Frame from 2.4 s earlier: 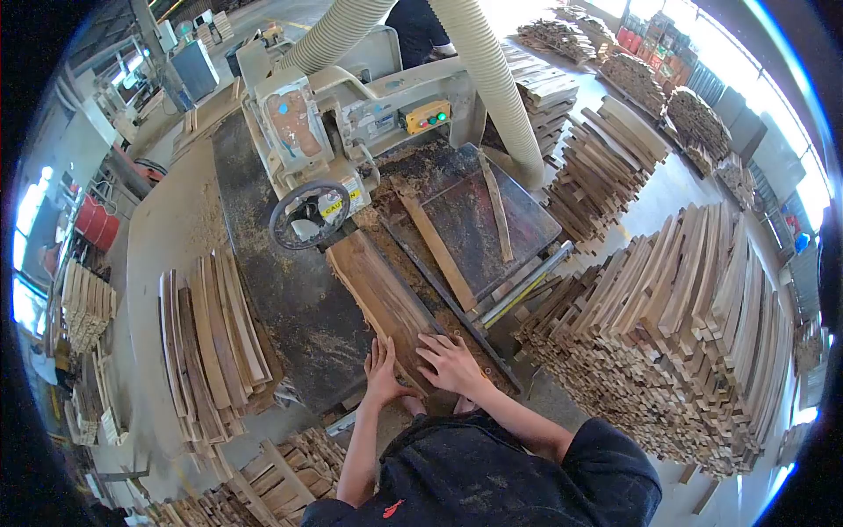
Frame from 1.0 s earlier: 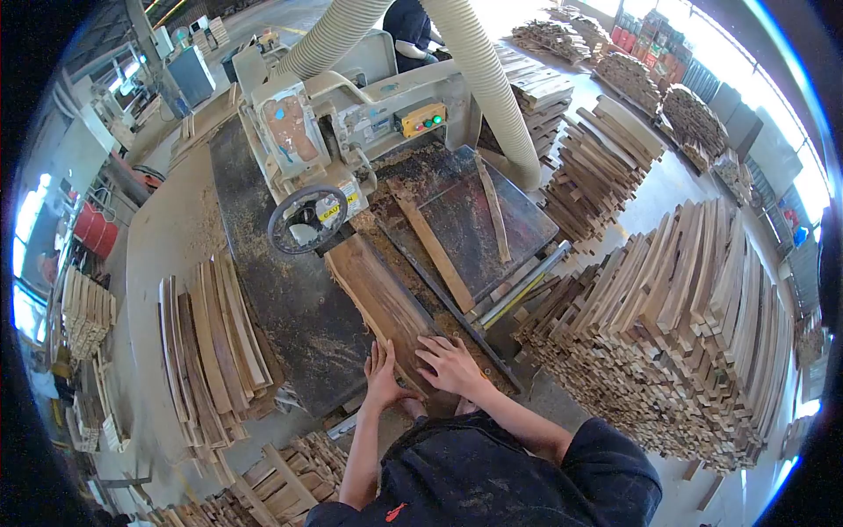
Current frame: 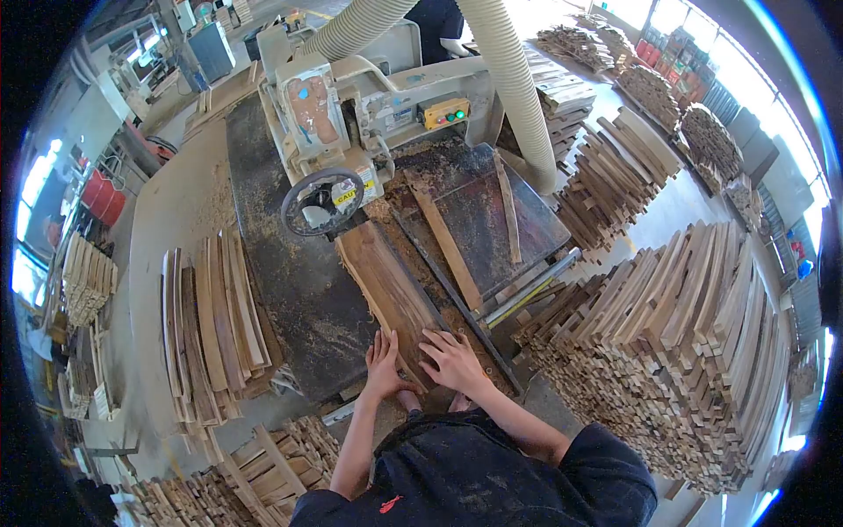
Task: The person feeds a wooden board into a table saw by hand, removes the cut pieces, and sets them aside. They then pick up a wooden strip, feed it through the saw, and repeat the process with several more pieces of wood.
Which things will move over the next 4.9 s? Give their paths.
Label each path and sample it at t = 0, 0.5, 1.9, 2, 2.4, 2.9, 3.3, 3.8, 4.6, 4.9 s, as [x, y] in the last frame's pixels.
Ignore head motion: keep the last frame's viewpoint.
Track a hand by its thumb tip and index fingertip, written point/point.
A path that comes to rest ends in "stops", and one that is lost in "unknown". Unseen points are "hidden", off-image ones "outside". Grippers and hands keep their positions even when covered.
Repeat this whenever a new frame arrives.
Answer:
wide brown bark-edged board: [393, 294] [392, 297] [354, 245] [348, 249] [340, 235] hidden hidden hidden hidden hidden
narrow brown wooden strip: [220, 311] [220, 311] [220, 311] [220, 311] [220, 311] [228, 322] [235, 319] [349, 347] [405, 312] [402, 288]
right hand: [424, 363]/[425, 344] [424, 365]/[422, 346] [362, 307]/[364, 270] [356, 299]/[358, 262] [340, 253]/[338, 243] [384, 345]/[382, 335] [401, 363]/[397, 353] [401, 401]/[397, 388] [451, 381]/[441, 387] [448, 359]/[440, 371]

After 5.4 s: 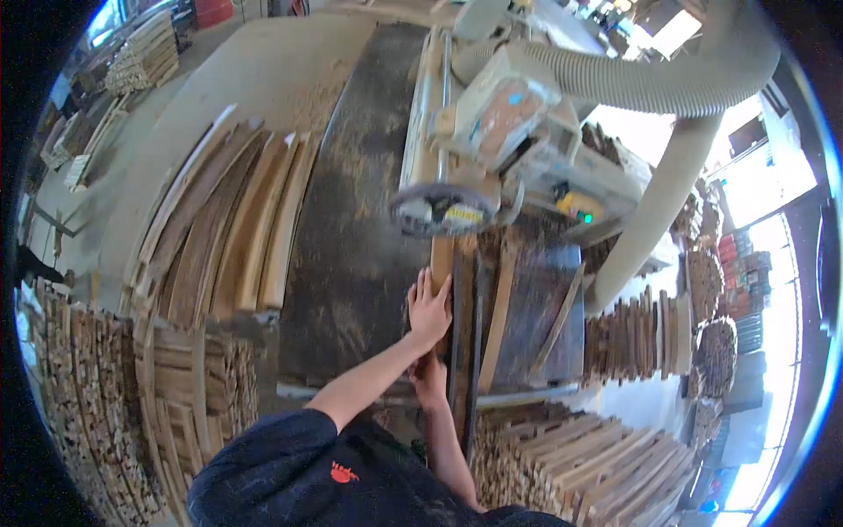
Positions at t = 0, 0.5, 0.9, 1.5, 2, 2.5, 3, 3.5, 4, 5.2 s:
wide brown bark-edged board: hidden hidden hidden hidden hidden hidden hidden [392, 86] [392, 86] [331, 231]
narrow brown wooden strip: [441, 270] [429, 260] [435, 244] hidden hidden hidden hidden hidden hidden hidden
pale wooden plank with knot: [265, 221] [265, 221] [254, 227] [251, 225] [273, 235] [355, 357] [415, 354] [432, 308] [432, 268] hidden
left hand: [445, 299]/[449, 276] [396, 251]/[396, 240] [274, 248]/[257, 237] [237, 252]/[225, 218] [284, 294]/[261, 273] [319, 406]/[354, 398] [398, 440]/[405, 389] [411, 395]/[430, 336] [418, 305]/[426, 266] [311, 270]/[345, 268]
right hand: [430, 347]/[420, 356] [441, 289]/[428, 300] [441, 245]/[426, 253] [417, 369]/[410, 370] [398, 400]/[392, 395] [385, 424]/[378, 412] [415, 425]/[407, 423] [429, 382]/[417, 393] [440, 316]/[428, 329] [418, 298]/[410, 298]

